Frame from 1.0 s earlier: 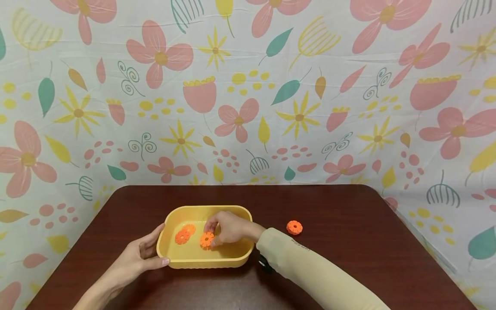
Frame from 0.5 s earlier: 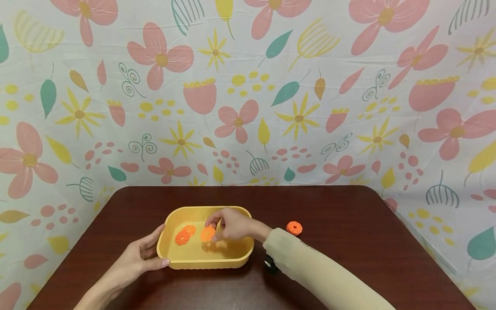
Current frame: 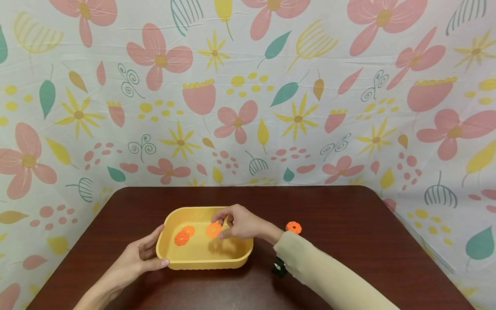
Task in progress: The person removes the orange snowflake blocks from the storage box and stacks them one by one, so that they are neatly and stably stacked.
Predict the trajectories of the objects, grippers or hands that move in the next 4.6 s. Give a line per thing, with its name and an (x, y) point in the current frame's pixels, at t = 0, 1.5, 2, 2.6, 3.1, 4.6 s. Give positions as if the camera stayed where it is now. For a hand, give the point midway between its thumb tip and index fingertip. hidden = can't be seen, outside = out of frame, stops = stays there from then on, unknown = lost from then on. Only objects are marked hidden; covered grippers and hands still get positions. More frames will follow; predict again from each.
orange snowflake block: (214, 230) (257, 222) (277, 220) (293, 223) stops
right hand: (223, 231) (265, 223) (287, 221) (302, 225) stops

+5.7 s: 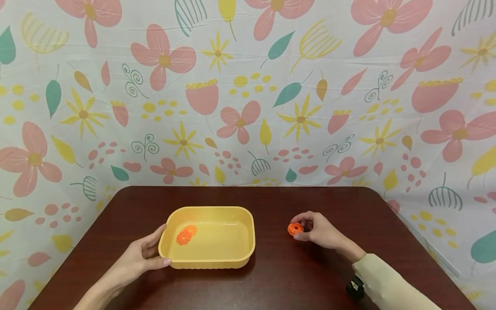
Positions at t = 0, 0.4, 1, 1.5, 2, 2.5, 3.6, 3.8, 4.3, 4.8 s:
right hand: (301, 230) (295, 231) (276, 233) (263, 233) (244, 231) (223, 235) (205, 230) (202, 231) (196, 233) (194, 232)

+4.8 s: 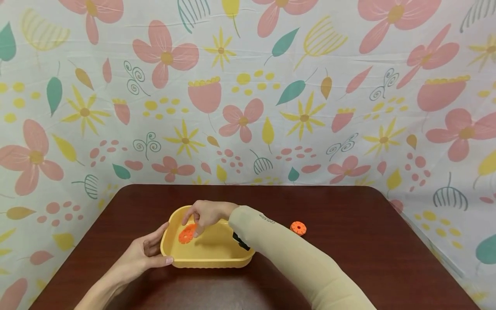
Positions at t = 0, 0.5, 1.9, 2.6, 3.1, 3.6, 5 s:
orange snowflake block: (185, 237) (185, 237) (186, 244) (186, 247) (183, 250) (184, 253) (191, 239)
right hand: (197, 231) (194, 238) (196, 244) (195, 247) (193, 248) (193, 253) (199, 239)

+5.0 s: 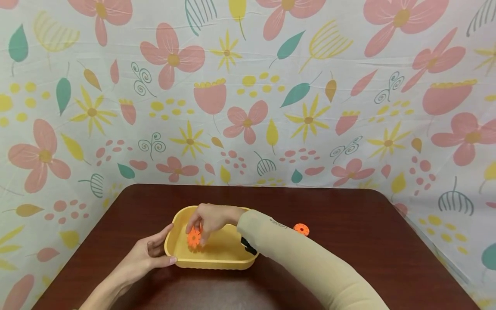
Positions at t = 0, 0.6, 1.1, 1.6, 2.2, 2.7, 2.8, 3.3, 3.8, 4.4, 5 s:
orange snowflake block: (195, 239) (208, 223) (223, 220) (250, 217) (282, 214) (299, 222) (300, 221) (303, 225) stops
right hand: (202, 239) (216, 226) (230, 222) (257, 218) (290, 215) (306, 222) (308, 223) (312, 226) stops

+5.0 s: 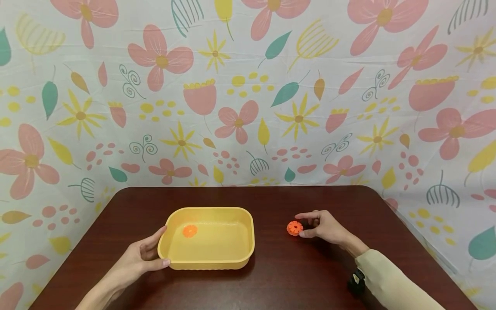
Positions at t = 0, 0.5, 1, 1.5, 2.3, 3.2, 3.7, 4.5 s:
right hand: (306, 225) (302, 224) (276, 225) (246, 228) (221, 229) (211, 234) (203, 234) (199, 233)

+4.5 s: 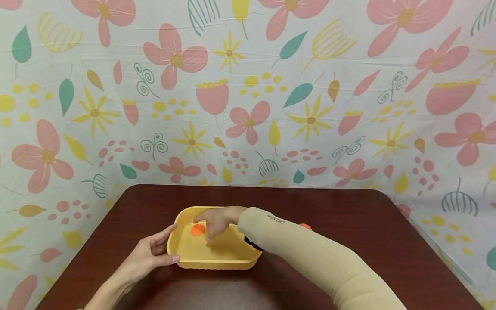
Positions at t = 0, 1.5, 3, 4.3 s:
orange snowflake block: (198, 230) (194, 242) (194, 241) (220, 230)
right hand: (208, 232) (202, 243) (203, 241) (229, 231)

